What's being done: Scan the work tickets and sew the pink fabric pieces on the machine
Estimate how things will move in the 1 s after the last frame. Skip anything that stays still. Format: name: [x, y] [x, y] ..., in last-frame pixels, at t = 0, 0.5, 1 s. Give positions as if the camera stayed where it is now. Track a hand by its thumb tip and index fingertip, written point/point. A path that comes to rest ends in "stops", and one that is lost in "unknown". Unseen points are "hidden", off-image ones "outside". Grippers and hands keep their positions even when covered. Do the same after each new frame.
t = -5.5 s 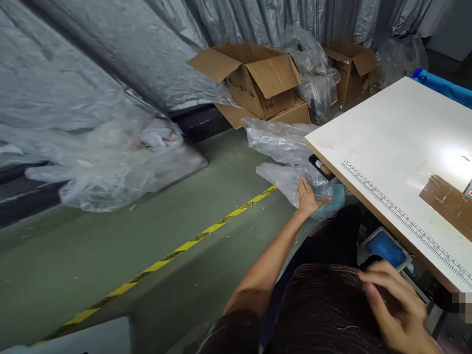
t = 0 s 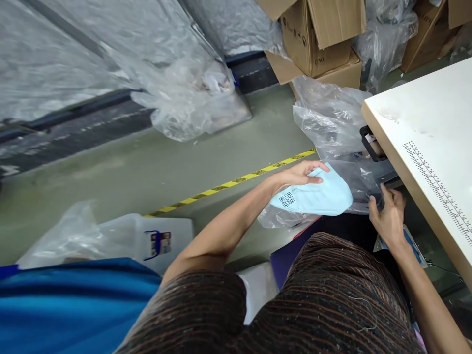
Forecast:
light blue work ticket with QR codes: [313, 193] [334, 192] [342, 192]
left hand: [323, 183]/[328, 172] [323, 172]/[329, 183] [324, 189]/[325, 193]
right hand: [369, 198]/[375, 186] [345, 190]/[348, 193] [356, 189]/[357, 191]

